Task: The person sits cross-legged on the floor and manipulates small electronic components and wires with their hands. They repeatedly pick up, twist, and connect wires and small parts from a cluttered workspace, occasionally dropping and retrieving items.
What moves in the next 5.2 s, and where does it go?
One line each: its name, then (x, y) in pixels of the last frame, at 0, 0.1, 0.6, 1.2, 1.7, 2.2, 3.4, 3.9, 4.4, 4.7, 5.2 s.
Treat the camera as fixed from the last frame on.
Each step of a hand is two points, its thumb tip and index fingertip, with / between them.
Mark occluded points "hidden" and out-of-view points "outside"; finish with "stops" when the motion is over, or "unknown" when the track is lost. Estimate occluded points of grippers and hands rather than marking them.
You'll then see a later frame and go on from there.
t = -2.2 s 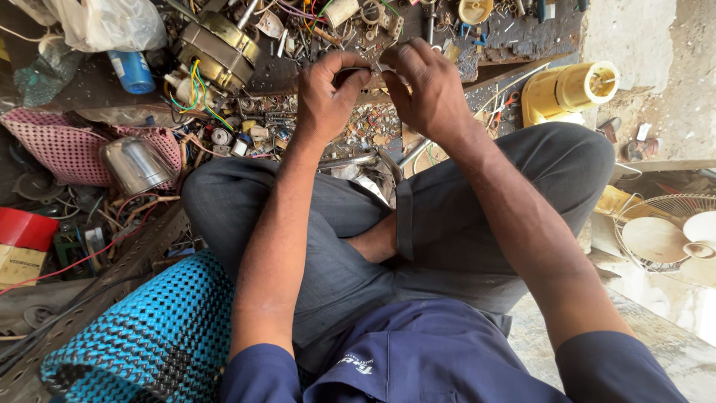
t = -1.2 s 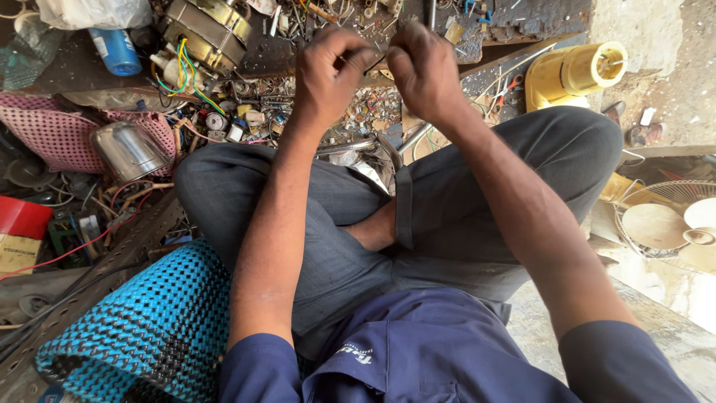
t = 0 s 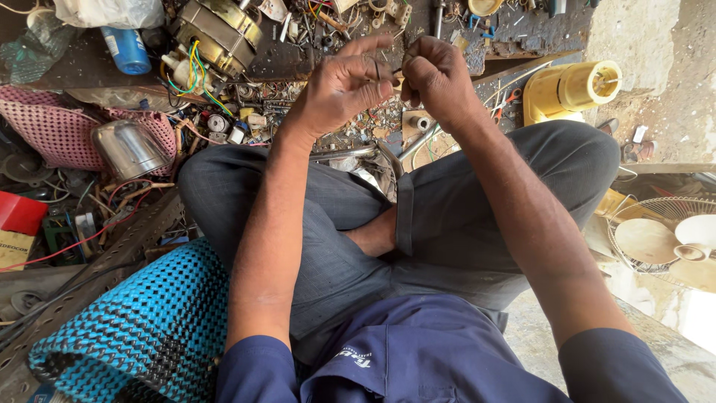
short black wire with small white component: (396, 71) (395, 70) (377, 56) (367, 54) (375, 59) (377, 65) (387, 69) (375, 72) (324, 32) (325, 32) (340, 36)
left hand: (388, 90)/(393, 76) (388, 81)/(392, 75) (367, 53)/(382, 40) (368, 47)/(365, 39) (365, 46)/(374, 63) (375, 50)/(376, 74) (376, 56)/(375, 47) (369, 74)/(370, 27) (313, 41)/(314, 27) (314, 41)/(315, 28) (330, 45)/(333, 34)
right hand: (411, 61)/(408, 71) (410, 61)/(408, 72) (383, 71)/(387, 56) (386, 68)/(387, 63) (386, 68)/(387, 58) (380, 69)/(385, 62) (406, 51)/(404, 62) (401, 57)/(394, 66) unknown

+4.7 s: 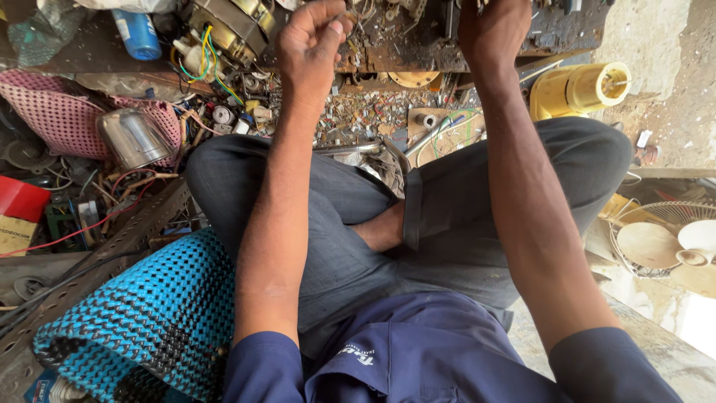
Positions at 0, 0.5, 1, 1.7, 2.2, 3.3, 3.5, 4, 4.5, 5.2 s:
short black wire with small white component: (349, 16) (364, 21) (361, 23) hidden hidden (411, 59) (412, 61) (440, 21) (437, 24) (453, 23)
left hand: (337, 24)/(339, 11) (353, 30)/(357, 19) (353, 28)/(355, 15) (358, 32)/(359, 22) (363, 37)/(368, 27) (402, 47)/(407, 43) (407, 52)/(410, 48) (326, 32)/(329, 23) (331, 29)/(331, 25) (327, 25)/(329, 14)
right hand: outside (491, 6)/outside (394, 28)/(394, 23) outside outside (427, 53)/(421, 59) (421, 58)/(421, 63) (444, 32)/(447, 30) (445, 35)/(447, 33) (460, 28)/(459, 16)

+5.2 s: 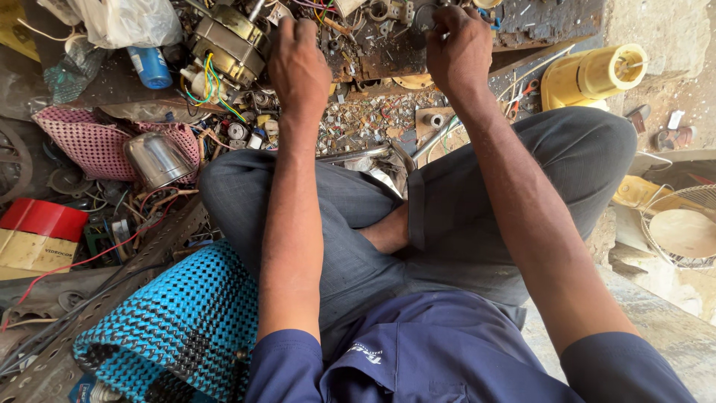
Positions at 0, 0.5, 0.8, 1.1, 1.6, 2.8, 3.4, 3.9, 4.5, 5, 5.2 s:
short black wire with small white component: (431, 27) (415, 27) (410, 41) hidden hidden (376, 40) (374, 38) (381, 41) (375, 41) (378, 36) (376, 35)
left hand: (309, 45)/(310, 34) (334, 41)/(334, 41) (333, 42)/(335, 40) (345, 44)/(339, 42) (358, 38)/(356, 29) (372, 41)/(370, 37) (378, 43)/(372, 33) (381, 47)/(380, 33) (375, 47)/(373, 34) (370, 39)/(371, 31) (375, 46)/(373, 27)
right hand: (438, 30)/(435, 19) (424, 34)/(425, 25) (411, 46)/(411, 38) (400, 39)/(391, 26) (393, 34)/(395, 24) (382, 36)/(375, 28) (383, 33)/(377, 27) (385, 37)/(377, 29) (385, 36)/(373, 39) (389, 30)/(383, 41) (389, 29)/(387, 41)

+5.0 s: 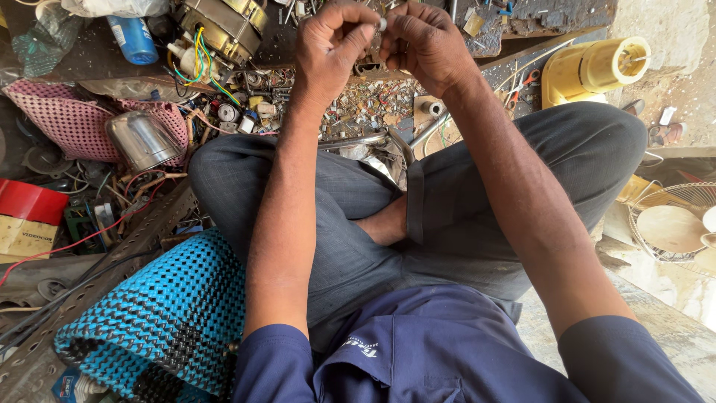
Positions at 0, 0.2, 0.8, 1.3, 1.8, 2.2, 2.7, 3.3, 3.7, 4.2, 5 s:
short black wire with small white component: (381, 23) (379, 22) (384, 10) (379, 23) (373, 25) (378, 27) (410, 63) (400, 50) (375, 32) (373, 36) hidden
left hand: (372, 25)/(374, 17) (378, 33)/(376, 13) (366, 37)/(367, 6) (378, 27)/(377, 17) (369, 28)/(373, 14) (374, 31)/(379, 16) (358, 21)/(354, 11) (368, 33)/(367, 21) (372, 39)/(370, 25) (375, 37)/(373, 32) (299, 24)/(300, 20)
right hand: (393, 17)/(386, 28) (393, 16)/(390, 29) (391, 12)/(390, 27) (388, 20)/(388, 32) (389, 23)/(382, 35) (384, 31)/(382, 37) (411, 50)/(409, 51) (401, 53)/(398, 54) (383, 35)/(382, 38) (380, 35)/(381, 42) unknown

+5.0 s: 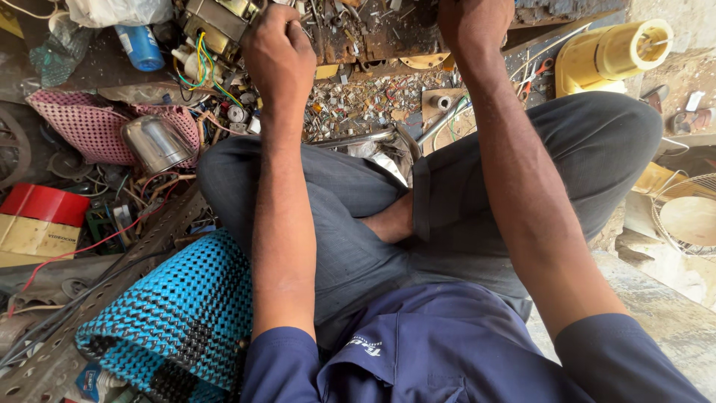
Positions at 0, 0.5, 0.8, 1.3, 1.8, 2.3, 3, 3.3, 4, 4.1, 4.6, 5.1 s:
short black wire with small white component: hidden hidden hidden hidden hidden hidden hidden hidden outside outside (372, 6) outside
small flat metal blade: hidden hidden hidden hidden hidden hidden hidden (327, 13) (374, 7) (372, 7) (380, 6) (370, 11)
left hand: (295, 22)/(296, 18) (309, 25)/(304, 13) (312, 25)/(306, 16) (314, 15)/(308, 3) (321, 12)/(323, 7) (330, 20)/(323, 20) (314, 14)/(302, 0) (310, 27)/(307, 30) (359, 18)/outside (356, 16)/outside (353, 20)/outside (348, 18)/outside

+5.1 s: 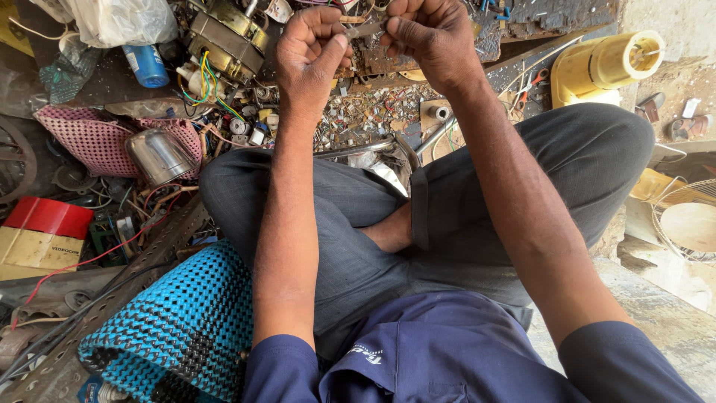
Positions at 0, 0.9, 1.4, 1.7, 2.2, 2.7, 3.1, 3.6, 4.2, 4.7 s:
short black wire with small white component: (379, 9) (382, 26) hidden hidden hidden hidden hidden hidden hidden hidden
left hand: (342, 37)/(336, 15) (335, 38)/(332, 21) (334, 42)/(340, 33) (357, 67)/(361, 54) (368, 111)/(368, 109) (368, 120)/(365, 126) (370, 149)/(365, 145) (361, 198)/(361, 176) outside (314, 296)/(312, 286)
right hand: (392, 21)/(395, 23) (388, 31)/(389, 27) (392, 58)/(390, 45) (407, 63)/(406, 57) (405, 96)/(406, 96) (407, 113)/(409, 113) (409, 137)/(413, 137) (409, 150)/(412, 148) (420, 165)/(426, 161) (434, 151)/(439, 152)

